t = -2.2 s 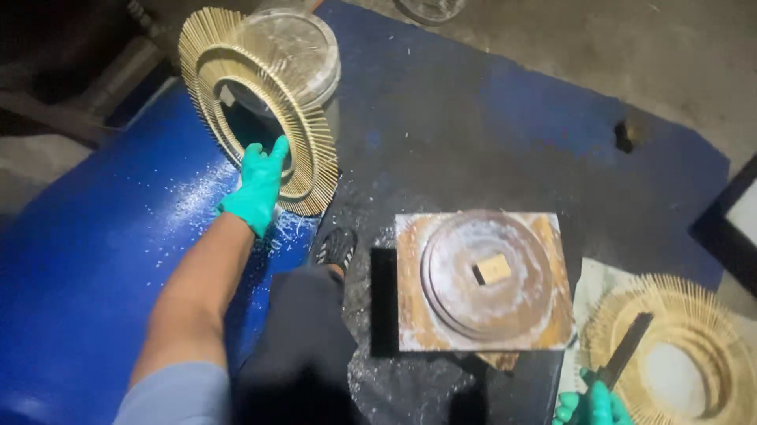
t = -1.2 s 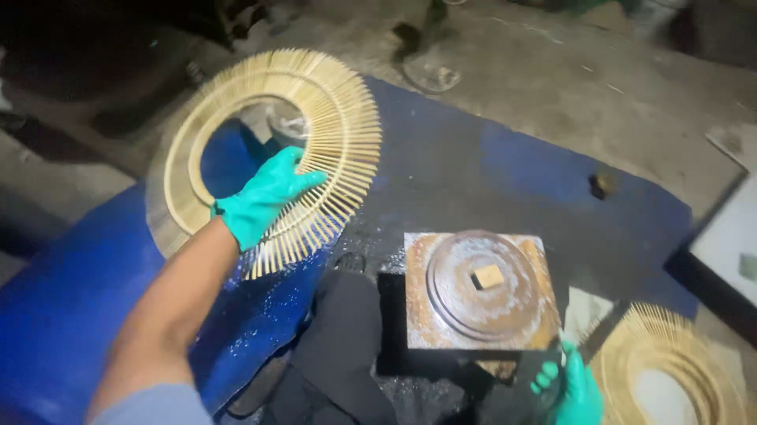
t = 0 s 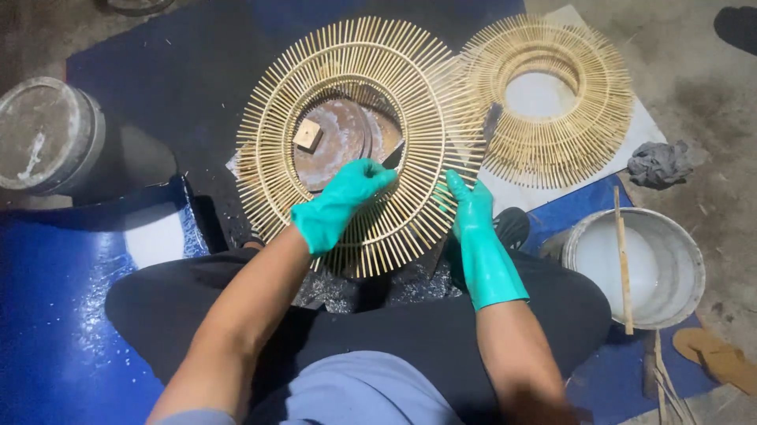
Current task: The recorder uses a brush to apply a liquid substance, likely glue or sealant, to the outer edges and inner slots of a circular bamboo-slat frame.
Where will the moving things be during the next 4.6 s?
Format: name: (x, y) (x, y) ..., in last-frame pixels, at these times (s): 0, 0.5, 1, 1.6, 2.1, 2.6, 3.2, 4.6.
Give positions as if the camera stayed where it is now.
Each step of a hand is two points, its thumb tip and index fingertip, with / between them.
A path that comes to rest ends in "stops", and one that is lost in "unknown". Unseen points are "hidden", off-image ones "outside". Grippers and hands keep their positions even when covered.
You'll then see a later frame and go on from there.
round bamboo-slat sunburst frame: (355, 144) (354, 137) (352, 138) (346, 150) (340, 155) (317, 151) (318, 148) (323, 144)
long dark flat metal blade: (468, 183) (468, 181) (469, 178) (466, 190) (467, 191) (441, 175) (456, 193) (435, 202)
left hand: (396, 183)/(388, 183) (411, 195)/(407, 192) (407, 171)/(415, 175) (398, 178)/(400, 184) (266, 170)/(232, 161) (232, 202)/(233, 202) (291, 190)/(254, 168) (336, 182)/(305, 134)
right hand: (450, 175)/(451, 167) (448, 173)/(450, 166) (446, 176)/(449, 167) (442, 188)/(446, 181) (447, 186)/(452, 180) (422, 169)/(427, 163) (445, 170)/(448, 185) (434, 175)/(435, 169)

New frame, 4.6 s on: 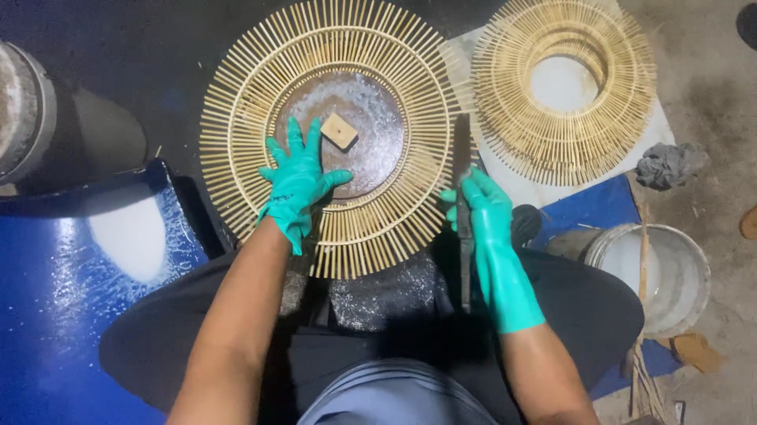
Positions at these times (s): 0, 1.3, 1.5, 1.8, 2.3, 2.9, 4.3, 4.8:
long dark flat metal blade: (464, 210) (475, 236) (476, 237) (475, 235) (478, 255) (462, 234) (484, 241) (482, 256)
right hand: (466, 182)/(463, 171) (479, 211)/(471, 204) (479, 210)/(472, 202) (475, 210)/(467, 202) (481, 220)/(472, 216) (464, 201)/(458, 192) (484, 206)/(470, 207) (483, 219)/(469, 221)

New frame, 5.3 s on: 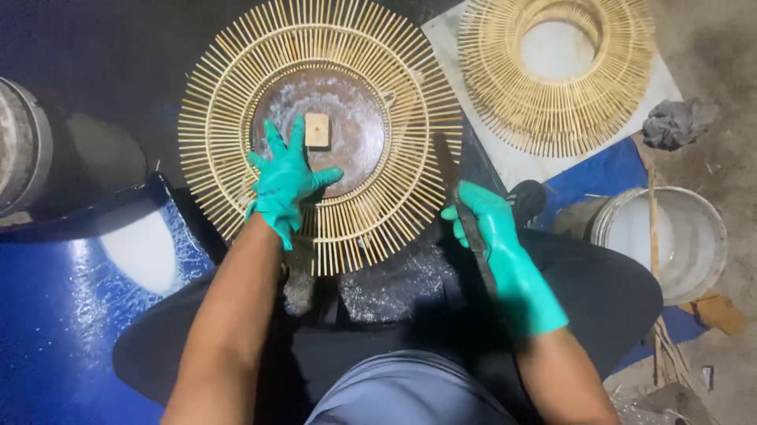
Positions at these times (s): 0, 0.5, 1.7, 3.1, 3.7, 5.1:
long dark flat metal blade: (467, 222) (443, 245) (440, 212) (488, 236) (550, 180) (602, 193)
left hand: (341, 181)/(297, 119) (345, 178)/(295, 119) (336, 182)/(296, 117) (331, 183)/(300, 117) (340, 179)/(297, 130) (260, 135)/(246, 138)
right hand: (466, 189)/(455, 192) (439, 216)/(430, 214) (437, 181)/(429, 177) (435, 214)/(425, 205) (492, 173)/(478, 181) (577, 95)/(596, 114)

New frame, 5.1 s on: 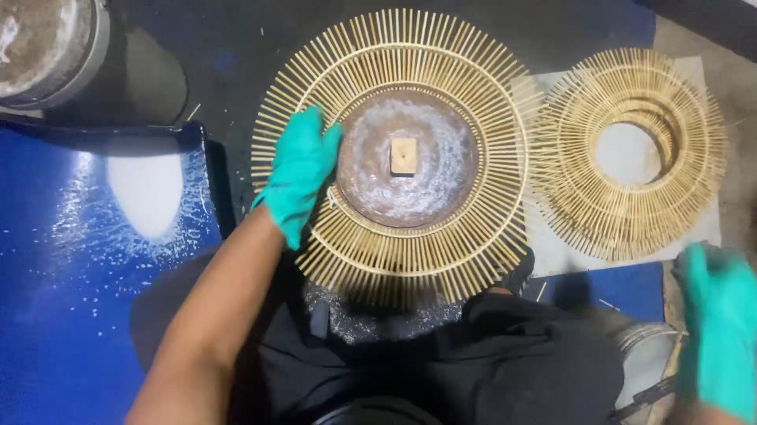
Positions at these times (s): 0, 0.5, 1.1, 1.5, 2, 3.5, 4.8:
left hand: (337, 130)/(319, 126) (345, 97)/(329, 98) (312, 139)/(305, 136) (336, 130)/(316, 107) (350, 149)/(317, 116) (324, 162)/(315, 130) (333, 106)/(317, 107)
right hand: (669, 217)/(676, 241) (411, 81)/(444, 93) (491, 28)/(490, 55) (436, 67)/(460, 72) (353, 80)/(380, 75) (474, 170)/(478, 194) (471, 157)/(490, 171)

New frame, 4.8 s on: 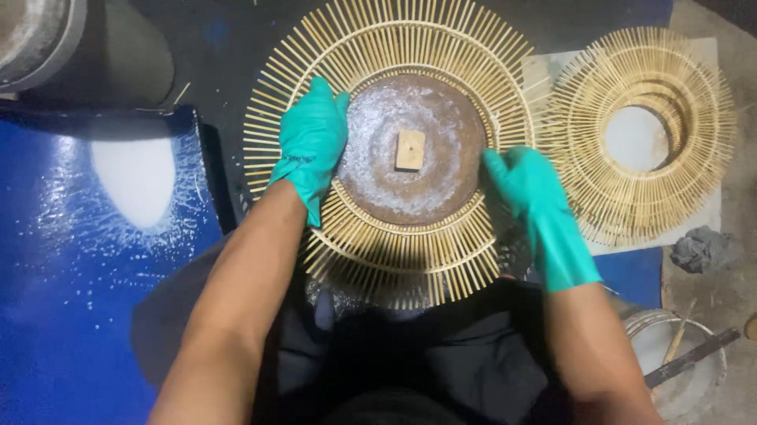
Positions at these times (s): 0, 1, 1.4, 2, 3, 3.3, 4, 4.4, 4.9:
round bamboo-slat sunburst frame: (405, 148) (410, 151) (411, 166) (443, 212) (451, 158) (416, 168) (419, 162) (419, 159) (414, 158)
left hand: (344, 99)/(326, 99) (367, 76)/(342, 70) (345, 191)/(335, 161) (418, 325)/(452, 304) (264, 205)/(248, 169) (277, 209)/(280, 187) (383, 205)/(365, 121) (386, 192)/(364, 112) (399, 236)/(358, 154)
right hand: (489, 155)/(506, 169) (489, 146)/(500, 158) (569, 172)/(576, 176) (664, 266)/(654, 261) (596, 197)/(582, 190) (548, 189)/(553, 184) (549, 186)/(548, 186) (543, 211)/(548, 228) (473, 216)/(499, 153)

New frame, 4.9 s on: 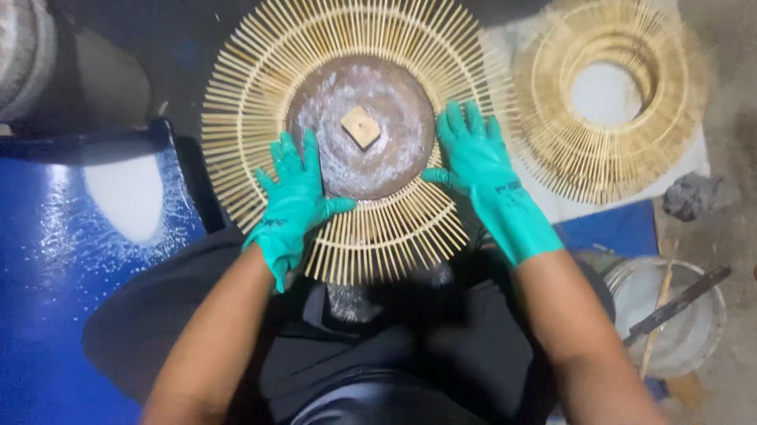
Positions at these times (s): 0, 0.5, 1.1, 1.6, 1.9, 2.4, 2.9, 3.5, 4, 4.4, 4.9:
round bamboo-slat sunburst frame: (357, 129) (356, 121) (361, 113) (367, 137) (367, 132) (367, 134) (375, 150) (385, 145) (378, 147) (382, 146) (394, 135)
brown turntable disc with wooden block: (361, 126) (361, 118) (358, 109) (364, 131) (365, 129) (368, 123) (367, 135) (365, 130) (358, 134) (361, 135) (356, 121)
left hand: (354, 206)/(304, 132) (328, 194)/(302, 124) (347, 204)/(311, 134) (332, 198)/(310, 125) (358, 210)/(312, 141) (285, 204)/(217, 188) (330, 173)/(291, 127) (400, 147)/(386, 131) (393, 144)/(338, 117) (390, 149)/(369, 137) (386, 137)/(359, 119)
right hand: (424, 179)/(440, 115) (425, 154)/(444, 118) (427, 163)/(442, 128) (424, 189)/(443, 169) (429, 169)/(440, 124) (498, 201)/(514, 168) (565, 219)/(593, 182) (580, 210)/(604, 172) (577, 215)/(598, 175) (566, 203)/(583, 166) (559, 195)/(576, 157)

